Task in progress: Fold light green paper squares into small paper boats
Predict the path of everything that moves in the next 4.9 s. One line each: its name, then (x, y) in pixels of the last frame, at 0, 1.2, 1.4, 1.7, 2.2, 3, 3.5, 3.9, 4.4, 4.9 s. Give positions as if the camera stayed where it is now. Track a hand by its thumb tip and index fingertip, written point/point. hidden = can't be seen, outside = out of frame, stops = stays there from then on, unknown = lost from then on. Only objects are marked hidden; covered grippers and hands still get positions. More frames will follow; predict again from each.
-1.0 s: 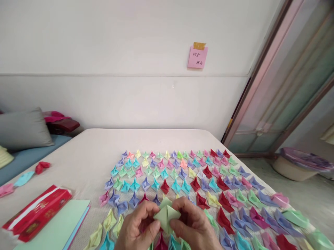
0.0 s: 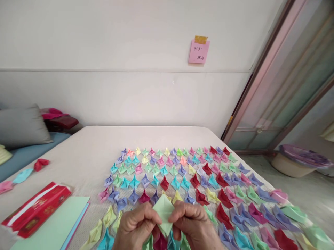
folded light green paper: (164, 212) (163, 208) (163, 208) (164, 208) (163, 206) (167, 210) (167, 210) (165, 217) (166, 204) (168, 228)
left hand: (158, 215)/(160, 226) (165, 215)/(159, 217) (163, 214)/(159, 205) (167, 213)/(161, 202) (164, 214)/(161, 203) (168, 217)/(166, 207) (169, 215)/(164, 202) (161, 205)/(156, 229) (164, 206)/(162, 205) (160, 221)/(162, 199)
right hand: (170, 216)/(172, 222) (170, 212)/(167, 213) (169, 211)/(170, 206) (169, 210)/(170, 205) (173, 205)/(172, 204) (167, 208)/(168, 219) (165, 211)/(165, 217) (160, 215)/(162, 223) (164, 206)/(163, 212) (166, 222)/(167, 209)

